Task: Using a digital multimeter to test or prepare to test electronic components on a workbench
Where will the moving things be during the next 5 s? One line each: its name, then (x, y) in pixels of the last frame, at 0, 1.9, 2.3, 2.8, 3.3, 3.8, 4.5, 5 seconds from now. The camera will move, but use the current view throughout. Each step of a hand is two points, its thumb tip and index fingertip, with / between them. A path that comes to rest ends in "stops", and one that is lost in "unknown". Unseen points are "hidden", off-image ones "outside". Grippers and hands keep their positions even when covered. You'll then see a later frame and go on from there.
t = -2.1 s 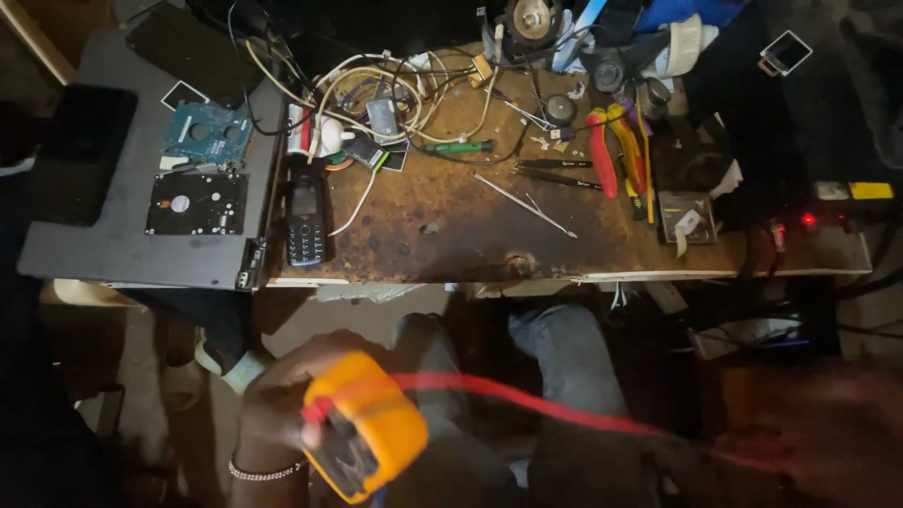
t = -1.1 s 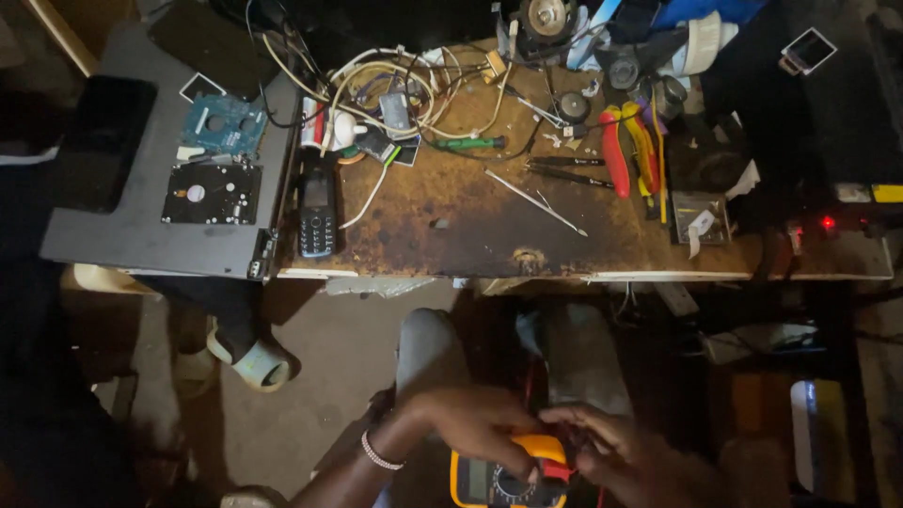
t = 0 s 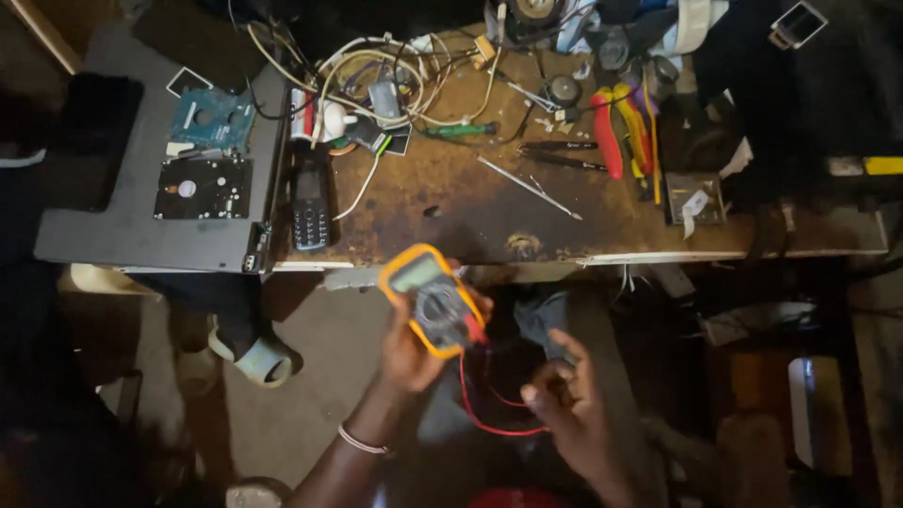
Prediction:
yellow digital multimeter: (433, 301) (410, 291) (485, 323) (476, 320) (477, 316) (466, 326) (479, 316) (455, 302)
red and black test leads: (494, 416) (556, 439) (508, 378) (496, 404) (531, 358) (538, 356) (518, 312) (505, 284)
left hand: (397, 298)/(459, 270) (375, 295)/(460, 287) (466, 316)/(501, 348) (442, 301)/(506, 325) (432, 301)/(518, 318) (415, 309)/(518, 325) (436, 307)/(513, 324) (409, 290)/(505, 304)
right hand: (530, 389)/(552, 334) (730, 484)/(710, 478) (518, 351)/(521, 340) (503, 357)/(488, 337) (553, 390)/(555, 364) outside/(562, 506) (468, 300)/(499, 253) (527, 269)/(524, 258)

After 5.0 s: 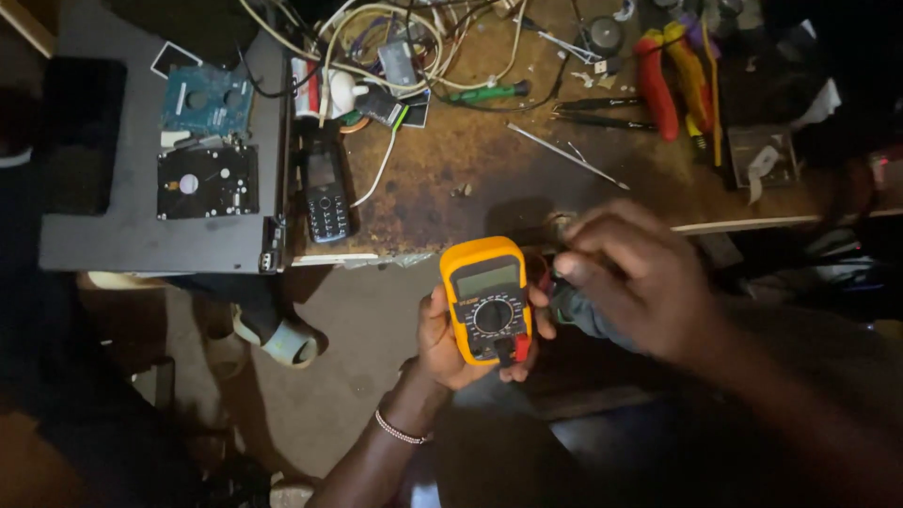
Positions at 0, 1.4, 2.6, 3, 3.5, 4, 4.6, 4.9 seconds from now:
left hand: (437, 292)/(544, 301) (438, 295)/(541, 301) (439, 295)/(542, 305) (422, 286)/(516, 290) (437, 293)/(513, 292) (438, 287)/(517, 302) stops
right hand: (575, 268)/(571, 254) (576, 284)/(549, 265) (554, 297)/(530, 275) (542, 308)/(519, 284) (501, 314)/(504, 244) (512, 319)/(506, 299) (512, 322)/(503, 294) (515, 318)/(497, 305)

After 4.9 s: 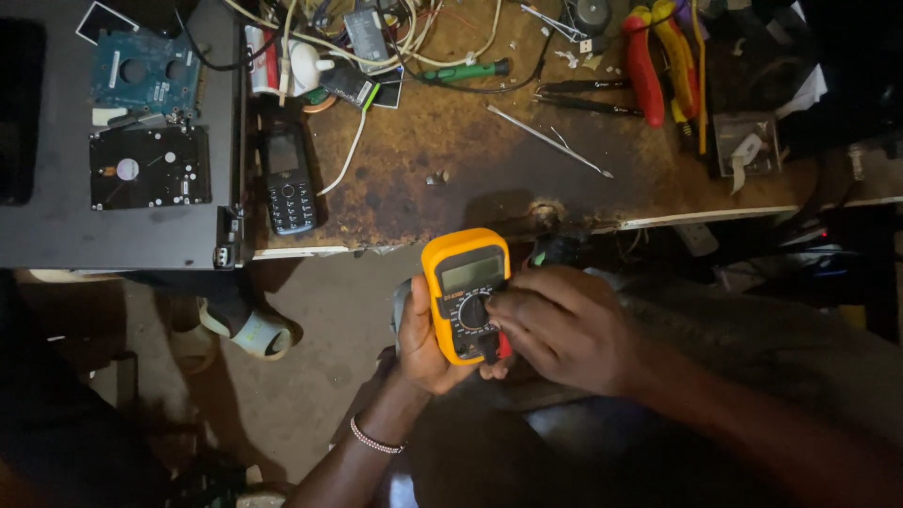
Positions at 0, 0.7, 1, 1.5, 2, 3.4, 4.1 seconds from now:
right hand: (498, 320)/(479, 306) (486, 318)/(474, 293) (487, 317)/(472, 295) (492, 313)/(482, 290) (494, 309)/(482, 283) (488, 305)/(490, 292) (489, 310)/(493, 297)

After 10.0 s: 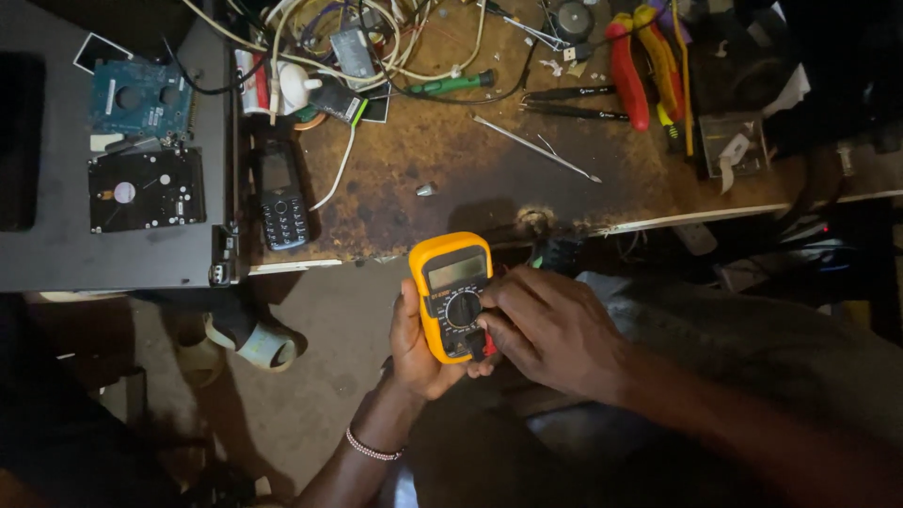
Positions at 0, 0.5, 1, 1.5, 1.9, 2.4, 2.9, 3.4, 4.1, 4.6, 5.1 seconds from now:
yellow digital multimeter: (454, 298) (454, 297) (457, 296) (459, 292) (462, 295) (459, 297) (456, 290) (459, 289) (431, 284) (441, 284) (445, 288)
left hand: (400, 283)/(491, 298) (400, 283)/(492, 298) (407, 283)/(486, 303) (408, 281)/(489, 289) (409, 284)/(495, 289) (407, 284)/(491, 294) (402, 281)/(483, 293) (400, 274)/(485, 289) (371, 265)/(482, 263) (384, 274)/(484, 273) (389, 274)/(486, 273)
right hand: (481, 315)/(485, 301) (480, 314)/(485, 300) (483, 315)/(483, 299) (479, 313)/(479, 283) (479, 317)/(476, 285) (474, 320)/(469, 295) (474, 323)/(470, 293) (495, 289)/(486, 245) (513, 227)/(533, 225) (531, 225)/(558, 217) (674, 208)/(699, 233)

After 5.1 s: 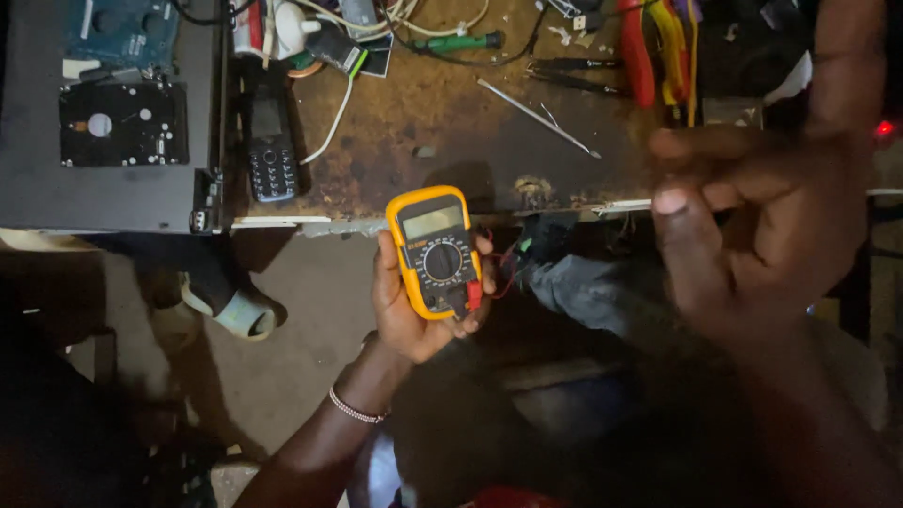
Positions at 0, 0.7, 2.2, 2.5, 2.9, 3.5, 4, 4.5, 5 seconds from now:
yellow digital multimeter: (436, 253) (455, 267) (453, 268) (457, 269) (464, 268) (460, 268) (460, 266) (427, 251) (486, 287)
red and black test leads: (505, 279) hidden hidden hidden (532, 275) (526, 281) (528, 277) (531, 253) hidden
left hand: (380, 235)/(479, 241) (409, 253)/(483, 276) (406, 247)/(475, 277) (411, 247)/(485, 274) (415, 248)/(505, 256) (410, 245)/(499, 253) (410, 246)/(501, 253) (373, 237)/(465, 230) (440, 268)/(527, 283)
right hand: (676, 171)/(697, 200) (481, 303)/(463, 282) (470, 306)/(455, 257) (479, 282)/(474, 215) (640, 124)/(674, 52) (635, 131)/(623, 84) (639, 128)/(625, 87) (493, 354)/(446, 304) (628, 144)/(600, 105)

